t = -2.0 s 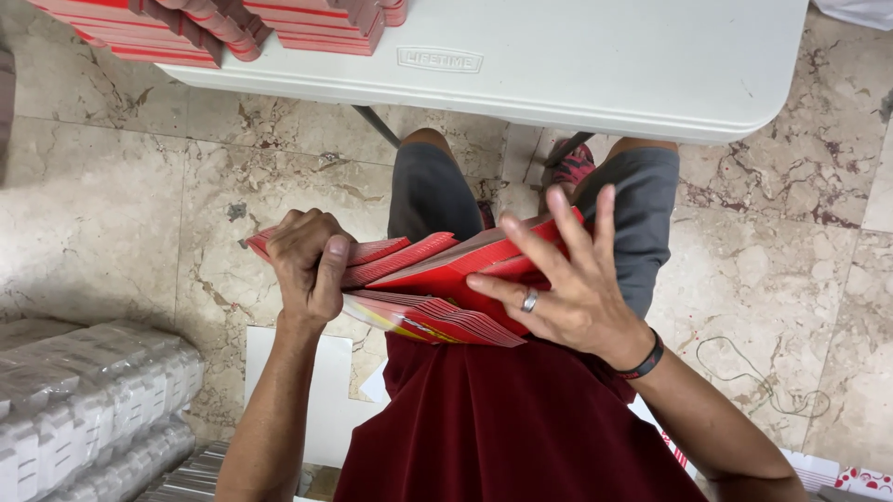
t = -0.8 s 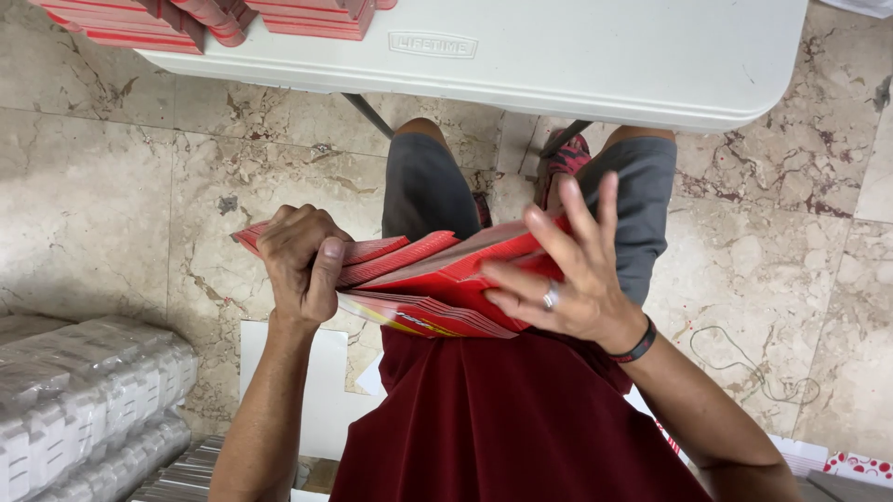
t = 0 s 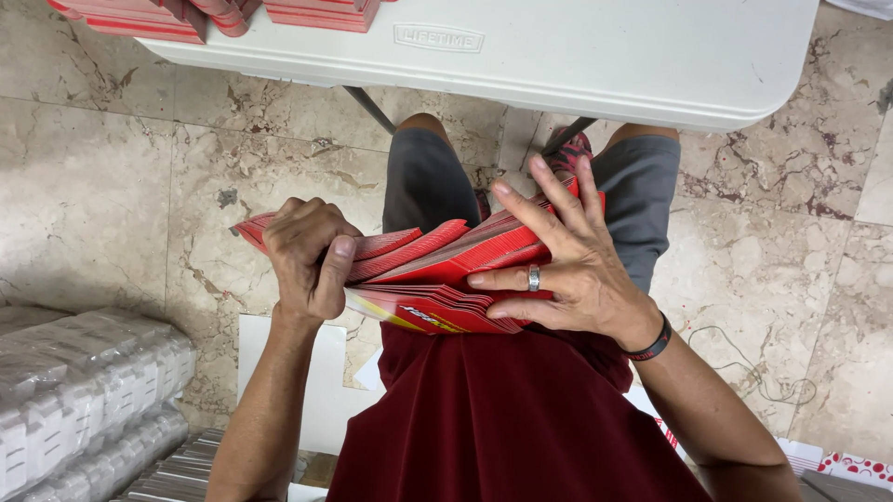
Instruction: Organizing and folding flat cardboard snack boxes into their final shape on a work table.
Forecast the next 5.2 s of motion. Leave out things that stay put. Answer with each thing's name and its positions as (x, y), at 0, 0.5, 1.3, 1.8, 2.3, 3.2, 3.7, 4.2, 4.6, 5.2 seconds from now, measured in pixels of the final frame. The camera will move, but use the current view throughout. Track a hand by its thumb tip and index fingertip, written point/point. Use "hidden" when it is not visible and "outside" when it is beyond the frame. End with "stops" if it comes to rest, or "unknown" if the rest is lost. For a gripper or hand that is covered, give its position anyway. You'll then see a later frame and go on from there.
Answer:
bundle of flat red snack boxes: (421, 273) (423, 272) (453, 251) (456, 184) (427, 254) (454, 226) (490, 251) outside outside outside
few flat red snack boxes: hidden hidden hidden (387, 254) hidden outside stops
left hand: (346, 236)/(350, 256) (348, 233)/(353, 256) (487, 118)/(467, 140) (393, 343)/(437, 283) outside (147, 127)/(176, 133) (408, 221)/(412, 220) (457, 14)/outside outside outside
right hand: (483, 305)/(467, 274) (481, 293)/(474, 283) (546, 221)/(509, 217) (563, 203)/(522, 195) (560, 259)/(566, 189) (621, 202)/(626, 178) (602, 198)/(597, 187) outside outside outside

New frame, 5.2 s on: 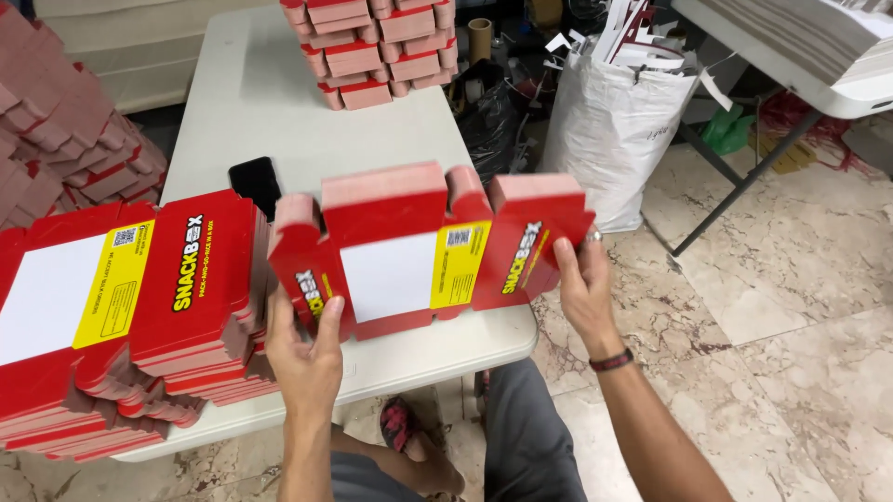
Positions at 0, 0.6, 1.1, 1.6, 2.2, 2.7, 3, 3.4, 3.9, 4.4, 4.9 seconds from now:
bundle of flat red snack boxes: (430, 255) (431, 234) (408, 238) stops
bundle of flat red snack boxes: (105, 304) (105, 304) (105, 304) (100, 296) (106, 292) (51, 276) (151, 261) (410, 275) (410, 278) (410, 284) (390, 291)
left hand: (342, 299)/(301, 264) (354, 246)/(343, 239) (53, 264)/(6, 270) (33, 298)/outside (36, 300)/outside outside outside (311, 312)/(297, 291) (331, 317)/(291, 285) (321, 328)/(230, 287) (289, 338)/(247, 304)
right hand: (559, 245)/(560, 218) (482, 190)/(503, 196) (405, 184)/(417, 199) (197, 295)/(245, 291) (197, 294)/(247, 296) (203, 295)/(262, 274) (415, 255)/(426, 195) (538, 270)/(572, 207) (536, 253)/(558, 195) (533, 252)/(553, 197) (520, 243)/(515, 183)

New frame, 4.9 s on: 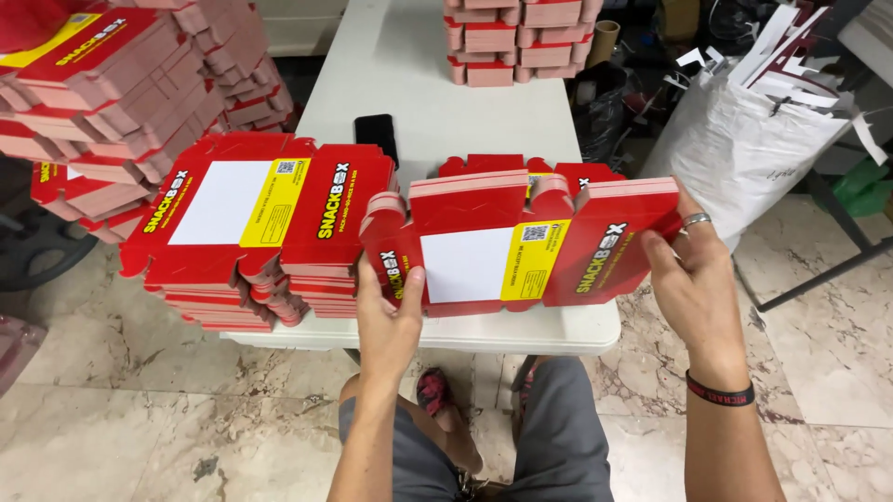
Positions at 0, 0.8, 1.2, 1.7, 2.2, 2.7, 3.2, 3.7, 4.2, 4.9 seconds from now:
bundle of flat red snack boxes: (519, 248) (540, 251) (500, 482) outside outside (455, 488) (449, 488) (455, 476) (452, 477) (445, 475)
left hand: (417, 269)/(385, 232) (467, 295)/(440, 289) (353, 473)/(347, 416) (331, 474)/(348, 464) (382, 403)/(397, 429) (347, 402)/(362, 446) (336, 412)/(355, 462) stops
right hand: (652, 233)/(659, 176) (654, 252)/(681, 225) (593, 344)/(567, 313) (430, 392)/(461, 422) (416, 464)/(453, 449) (464, 419)/(451, 382) (500, 488)/(482, 473) (500, 448)/(478, 414) (493, 476)/(474, 432) (483, 481)/(467, 443)

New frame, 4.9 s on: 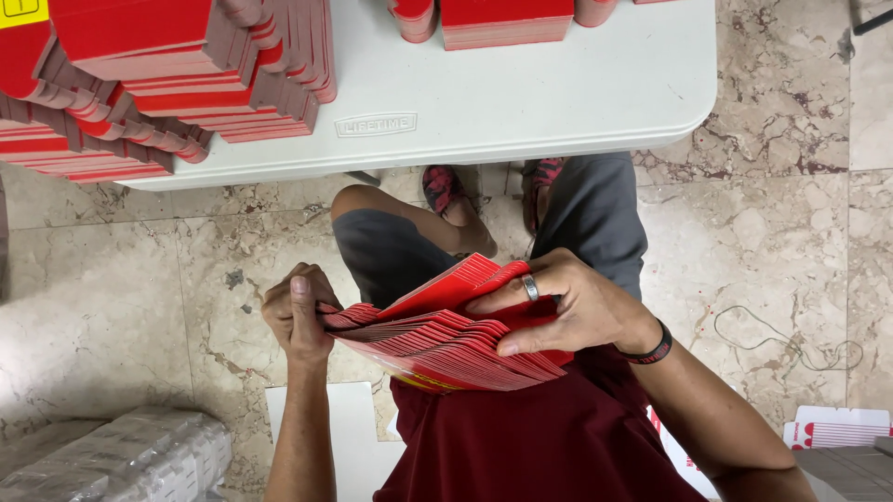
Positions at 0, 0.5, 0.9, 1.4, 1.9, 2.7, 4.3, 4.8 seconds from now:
bundle of flat red snack boxes: (446, 332) (446, 335) (442, 331) (435, 327) (435, 324) (431, 322) (409, 289) (409, 289)
thin bundle of flat red snack boxes: hidden hidden hidden hidden hidden hidden (312, 326) outside
right hand: (493, 352)/(469, 309) (496, 315)/(468, 282) (489, 360)/(466, 292) (491, 299)/(463, 297) (478, 347)/(462, 288) (469, 358)/(448, 294) (455, 298)/(467, 283) outside

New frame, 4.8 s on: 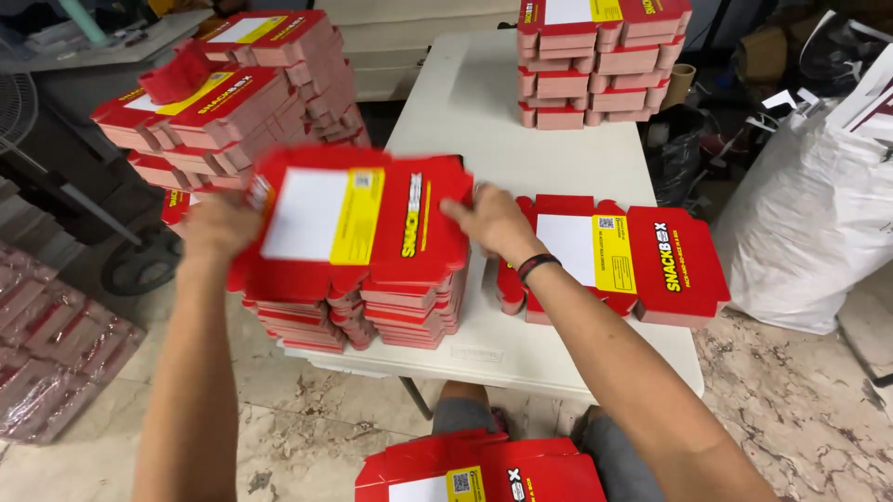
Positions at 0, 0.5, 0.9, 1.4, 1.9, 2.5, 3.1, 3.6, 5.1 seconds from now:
bundle of flat red snack boxes: (477, 474) (477, 474) (477, 474) (476, 491) (526, 468) (616, 296) (638, 271) (605, 242) (599, 252)
thin bundle of flat red snack boxes: (356, 220) (345, 237) (347, 233) (338, 224) stops
left hand: (248, 222)/(245, 203) (221, 239)/(236, 230) (214, 242)/(233, 239) unknown
right hand: (438, 199)/(468, 218) (444, 200)/(449, 195) (449, 195)/(456, 185) (575, 460)/(603, 447) (675, 471)/(691, 452) (765, 331)/(758, 314) (782, 314)/(794, 284) (709, 252)/(718, 247) (717, 330)/(692, 316)

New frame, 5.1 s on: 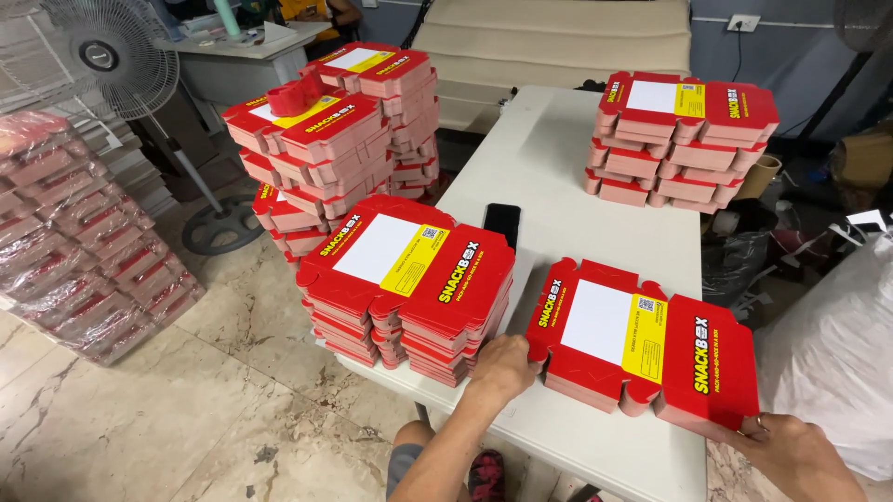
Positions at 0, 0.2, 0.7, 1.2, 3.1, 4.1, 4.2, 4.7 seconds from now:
left hand: (546, 368)/(529, 352) (542, 367)/(525, 354) (536, 370)/(527, 366) (585, 279)/(542, 258) (687, 278)/(661, 290) (395, 219)/(377, 221) (383, 228)/(361, 236) (370, 233)/(345, 208)
right hand: (750, 450)/(725, 428) (726, 435)/(726, 420) (786, 364)/(782, 361) (728, 307)/(754, 328) unknown

